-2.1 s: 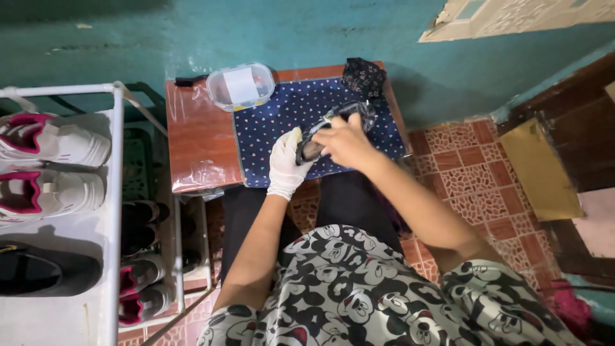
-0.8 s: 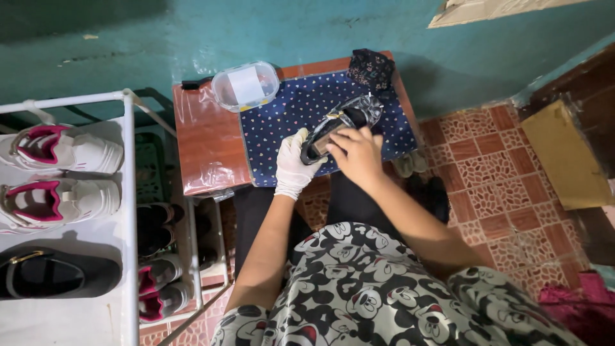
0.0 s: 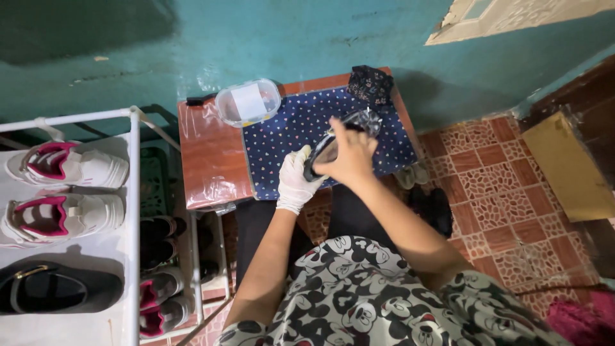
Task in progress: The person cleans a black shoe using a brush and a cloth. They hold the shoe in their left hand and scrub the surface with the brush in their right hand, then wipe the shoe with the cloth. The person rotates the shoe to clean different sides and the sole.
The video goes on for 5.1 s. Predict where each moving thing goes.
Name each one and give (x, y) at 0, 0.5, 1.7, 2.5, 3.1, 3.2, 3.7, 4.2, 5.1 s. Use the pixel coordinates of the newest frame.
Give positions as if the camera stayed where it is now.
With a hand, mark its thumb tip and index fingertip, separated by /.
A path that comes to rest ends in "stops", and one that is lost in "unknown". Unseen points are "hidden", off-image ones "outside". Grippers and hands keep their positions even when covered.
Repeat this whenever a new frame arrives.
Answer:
left hand: (326, 174)/(306, 146) (328, 175)/(308, 146) (329, 175)/(308, 144) (317, 165)/(313, 144) (319, 167)/(311, 145) (317, 167)/(311, 145) (320, 169)/(308, 145) (322, 167)/(307, 145) (326, 172)/(307, 143)
right hand: (311, 170)/(331, 121) (314, 164)/(337, 119) (316, 161)/(337, 119) (321, 162)/(343, 121) (325, 161)/(342, 115) (318, 173)/(330, 124) stops

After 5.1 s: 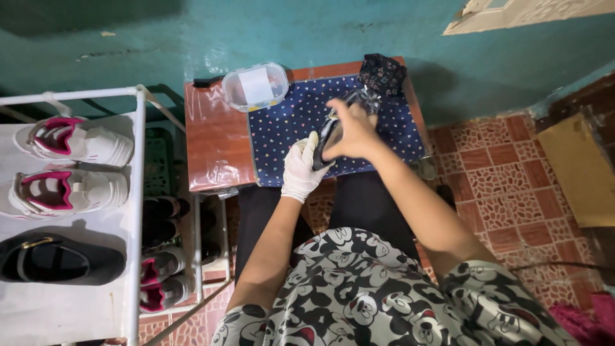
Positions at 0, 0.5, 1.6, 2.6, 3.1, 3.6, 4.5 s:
right hand: (322, 159)/(328, 105) (324, 161)/(326, 111) (327, 143)/(342, 97) (323, 150)/(337, 102) (317, 153)/(325, 107) (318, 154)/(325, 107) (320, 144)/(340, 86)

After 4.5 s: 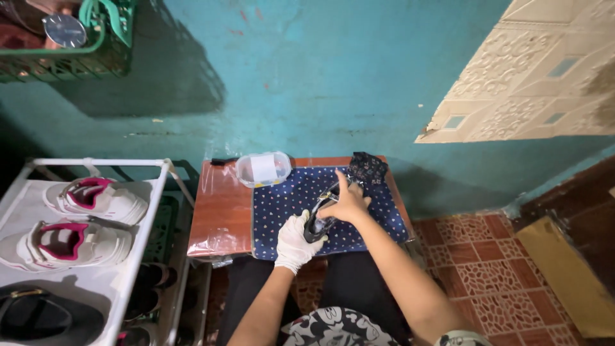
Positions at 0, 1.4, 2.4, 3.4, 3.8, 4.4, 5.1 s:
right hand: (317, 218)/(336, 172) (319, 216)/(332, 175) (316, 217)/(322, 176) (318, 220)/(328, 184) (315, 225)/(321, 189) (320, 223)/(325, 186) (313, 222)/(326, 185)

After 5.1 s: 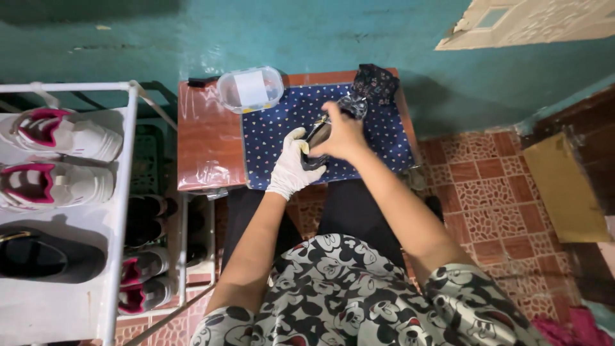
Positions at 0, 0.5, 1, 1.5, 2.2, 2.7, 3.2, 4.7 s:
black buckled shoe with brown insole: (332, 132) (333, 131) (337, 130) (341, 129) stops
left hand: (324, 169)/(304, 151) (323, 172)/(307, 155) (320, 168)/(322, 138) (317, 168)/(323, 136) (324, 174)/(326, 142) (327, 165)/(327, 134) (327, 168)/(328, 149) (325, 169)/(332, 148)
right hand: (307, 154)/(321, 109) (311, 154)/(319, 108) (325, 156)/(328, 101) (330, 158)/(338, 107) (328, 166)/(339, 108) (329, 161)/(339, 105) (327, 162)/(339, 114) (328, 170)/(333, 120)

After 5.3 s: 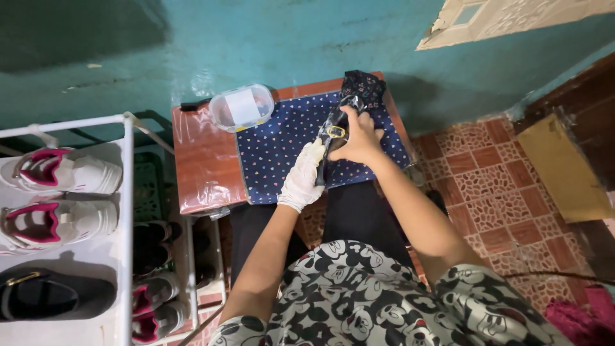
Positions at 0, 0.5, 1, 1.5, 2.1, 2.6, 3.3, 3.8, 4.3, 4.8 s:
left hand: (322, 176)/(325, 147) (320, 176)/(323, 144) (321, 175)/(323, 142) (321, 178)/(323, 142) (322, 176)/(322, 142) (321, 178)/(321, 141) (321, 178)/(320, 141) (322, 177)/(320, 141) (321, 178)/(317, 141) (324, 175)/(313, 137)
right hand: (332, 161)/(342, 110) (332, 161)/(344, 110) (331, 158)/(342, 107) (330, 161)/(347, 102) (327, 168)/(331, 116) (330, 168)/(336, 112) (324, 172)/(324, 121) (324, 174)/(326, 121) (323, 173)/(323, 117) (335, 158)/(360, 108)

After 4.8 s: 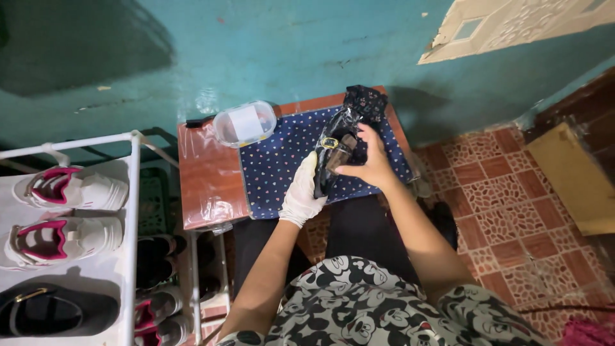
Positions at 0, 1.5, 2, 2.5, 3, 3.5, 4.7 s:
right hand: (336, 174)/(360, 125) (342, 170)/(320, 164) (346, 176)/(327, 168) (322, 190)/(348, 134) (326, 193)/(339, 133) (328, 176)/(347, 123) (317, 178)/(332, 124)

